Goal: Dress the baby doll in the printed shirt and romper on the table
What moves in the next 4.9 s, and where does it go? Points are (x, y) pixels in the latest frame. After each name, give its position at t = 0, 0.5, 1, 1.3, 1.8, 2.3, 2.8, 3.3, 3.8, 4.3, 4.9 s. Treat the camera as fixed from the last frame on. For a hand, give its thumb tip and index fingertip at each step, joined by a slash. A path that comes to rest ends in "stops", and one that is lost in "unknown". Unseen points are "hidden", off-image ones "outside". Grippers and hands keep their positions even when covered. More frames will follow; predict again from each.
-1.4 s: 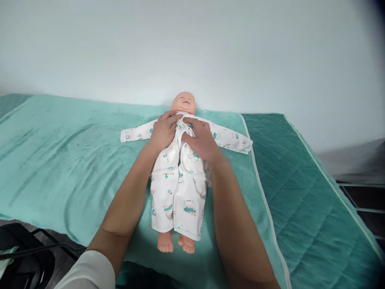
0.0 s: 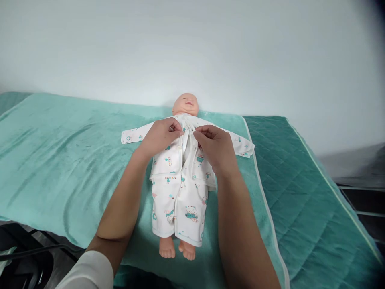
left hand: (183, 133)/(180, 134) (193, 128)/(189, 131) (191, 132)/(185, 129) (188, 128)/(186, 128) (189, 133)/(187, 134) (190, 133)/(186, 133) (190, 134)/(183, 131) (186, 134)/(182, 129) (185, 135)/(179, 130) (184, 135)/(179, 129) (184, 137)/(182, 134)
right hand: (194, 133)/(193, 134) (191, 131)/(192, 133) (187, 135)/(188, 130) (185, 137)/(187, 131) (189, 136)/(190, 135) (186, 136)/(189, 133) (186, 141)/(187, 134) (185, 141)/(186, 131) (184, 143)/(186, 132) (189, 140)/(186, 138) (190, 139)/(187, 136)

